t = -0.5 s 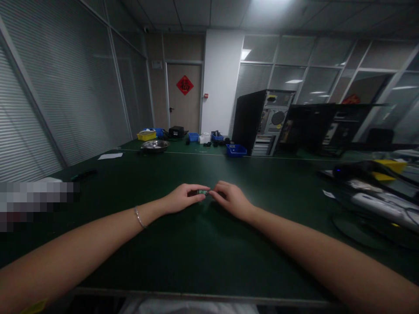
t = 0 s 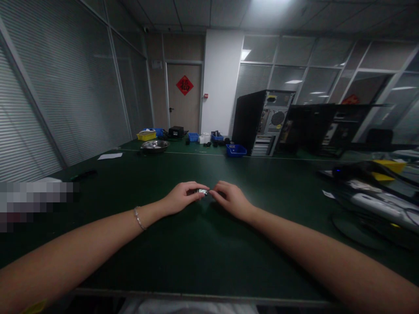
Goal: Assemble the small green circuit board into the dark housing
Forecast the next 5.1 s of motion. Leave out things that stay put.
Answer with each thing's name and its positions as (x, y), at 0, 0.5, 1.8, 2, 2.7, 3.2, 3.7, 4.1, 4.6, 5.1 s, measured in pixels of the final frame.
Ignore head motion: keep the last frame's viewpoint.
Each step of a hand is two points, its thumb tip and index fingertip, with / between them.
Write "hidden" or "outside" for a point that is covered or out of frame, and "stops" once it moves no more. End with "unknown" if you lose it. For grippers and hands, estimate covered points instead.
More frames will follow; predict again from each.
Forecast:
left hand: (204, 195)/(210, 190) (205, 197)/(210, 191) (204, 197)/(210, 192) (204, 197)/(210, 192) (203, 194)/(201, 184) (204, 196)/(204, 186) (203, 192)/(202, 180) (203, 193)/(200, 184) (204, 193)/(209, 185) (204, 194)/(209, 189)
right hand: (212, 193)/(213, 199) (211, 194)/(213, 199) (211, 196)/(211, 201) (210, 195)/(211, 201) (212, 192)/(211, 196) (212, 196)/(205, 194) (210, 195)/(208, 198) (211, 196)/(207, 195) (212, 193)/(210, 194) (213, 194)/(211, 195)

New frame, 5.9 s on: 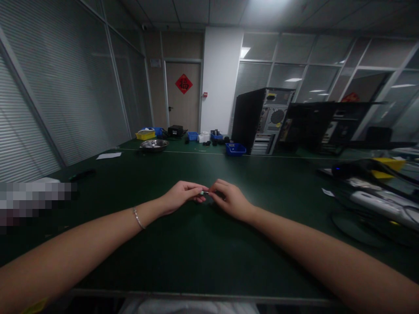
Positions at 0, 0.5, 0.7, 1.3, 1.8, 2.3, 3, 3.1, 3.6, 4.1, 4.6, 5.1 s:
small green circuit board: (202, 193) (203, 194) (202, 192) (205, 201) (208, 209) (209, 210) (205, 198) (205, 197) (205, 199) (205, 196) (203, 192) (201, 194)
small dark housing: (201, 194) (202, 194) (202, 192) (201, 201) (199, 209) (199, 206) (203, 198) (203, 197) (203, 198) (203, 195) stops
thin metal tool: (208, 193) (208, 192) (208, 191) (208, 191) (209, 195) (211, 202) (212, 198) (212, 197) (213, 199) (213, 198) stops
left hand: (203, 190)/(209, 190) (203, 189)/(209, 189) (203, 188)/(208, 188) (207, 203)/(206, 207) (208, 202)/(203, 202) (205, 218)/(199, 206) (205, 208)/(207, 193) (206, 208)/(206, 193) (207, 211)/(206, 195) (205, 202)/(206, 193) (203, 199)/(206, 191) (201, 200)/(205, 193)
right hand: (212, 196)/(209, 197) (211, 195)/(210, 197) (212, 194)/(211, 195) (212, 194)/(211, 195) (212, 199)/(209, 199) (215, 216)/(209, 208) (210, 204)/(209, 195) (210, 204)/(208, 196) (208, 205)/(208, 198) (207, 205)/(205, 196) (210, 200)/(203, 187) (211, 199)/(206, 193)

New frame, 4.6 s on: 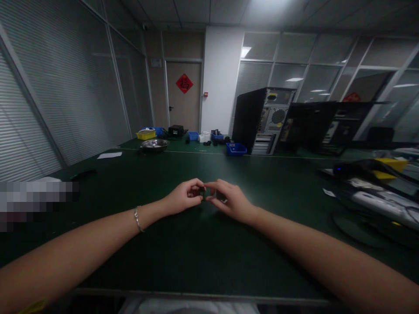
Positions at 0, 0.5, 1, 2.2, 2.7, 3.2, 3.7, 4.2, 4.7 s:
thin metal tool: (212, 197) (212, 196) hidden (208, 193) (209, 192) (209, 194) (210, 193) (209, 194) (210, 189)
left hand: (204, 200)/(207, 192) (202, 201)/(205, 193) (201, 193)/(210, 182) (205, 190)/(206, 191) (205, 195)/(208, 191) (206, 198)/(207, 193) (207, 197)/(207, 190) (206, 199)/(209, 192) (204, 195)/(208, 190)
right hand: (211, 201)/(204, 188) (212, 199)/(206, 194) (211, 197)/(210, 197) (211, 196)/(212, 201) (212, 195)/(211, 200) (211, 195)/(211, 200) (211, 195)/(211, 201) (211, 197)/(211, 203) (213, 191)/(211, 192)

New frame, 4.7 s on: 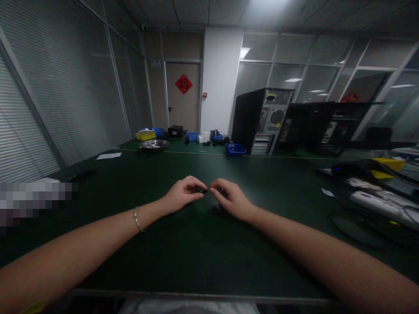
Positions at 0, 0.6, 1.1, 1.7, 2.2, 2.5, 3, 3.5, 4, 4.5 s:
thin metal tool: (209, 189) (205, 197) (206, 198) (208, 192) (208, 192) (208, 191) (208, 191) (209, 190) (208, 191) (206, 195)
left hand: (203, 196)/(207, 190) (203, 195)/(204, 183) (204, 194)/(209, 189) (204, 195)/(208, 189) (204, 195)/(208, 190) (204, 194)/(207, 188) (205, 194)/(208, 188) (205, 193)/(208, 191) (208, 206)/(210, 212) (208, 211)/(200, 205)
right hand: (212, 192)/(210, 193) (209, 201)/(206, 202) (210, 202)/(205, 203) (211, 195)/(210, 198) (211, 195)/(209, 198) (211, 194)/(209, 197) (211, 193)/(208, 198) (212, 192)/(211, 196) (211, 192)/(210, 197) (210, 200)/(208, 200)

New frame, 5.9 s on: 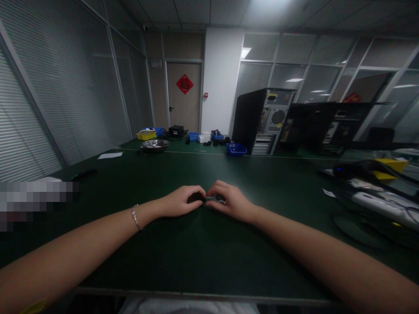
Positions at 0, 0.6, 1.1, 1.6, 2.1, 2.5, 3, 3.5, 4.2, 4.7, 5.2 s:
small green circuit board: hidden (203, 200) (203, 198) (204, 193) (204, 191) hidden hidden hidden hidden hidden (202, 195)
small dark housing: (203, 200) (202, 200) (202, 198) (203, 193) (203, 191) (204, 198) (204, 200) (203, 199) (204, 196) (202, 197) (201, 195)
left hand: (203, 205)/(208, 199) (205, 211)/(209, 192) (207, 212)/(210, 191) (203, 196)/(208, 191) (203, 194)/(205, 187) (205, 195)/(209, 189) (205, 195)/(209, 190) (205, 195)/(210, 189) (207, 198)/(210, 190) (204, 200)/(208, 191) (201, 198)/(204, 189)

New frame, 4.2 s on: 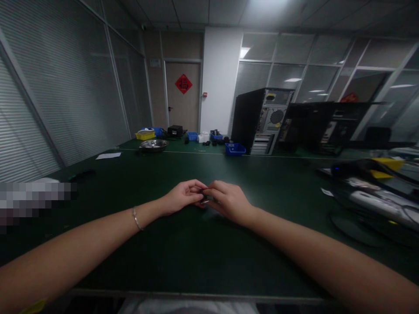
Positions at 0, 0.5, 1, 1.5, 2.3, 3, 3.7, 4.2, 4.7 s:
small dark housing: (203, 196) (201, 197) (200, 195) (197, 192) (196, 188) (198, 190) stops
thin metal tool: (207, 201) (208, 201) (210, 199) (207, 195) (204, 189) (207, 190) (207, 191) stops
left hand: (206, 198)/(208, 190) (203, 200)/(207, 191) (200, 198)/(203, 189) (200, 197)/(203, 187) (198, 190)/(202, 181) (199, 190)/(203, 187) (199, 192)/(203, 187) (200, 194)/(203, 188) (198, 191)/(202, 189)
right hand: (207, 204)/(204, 196) (207, 204)/(202, 191) (209, 202)/(204, 192) (210, 189)/(211, 188) (209, 200)/(206, 191) (210, 196)/(206, 194) (211, 196)/(208, 195) stops

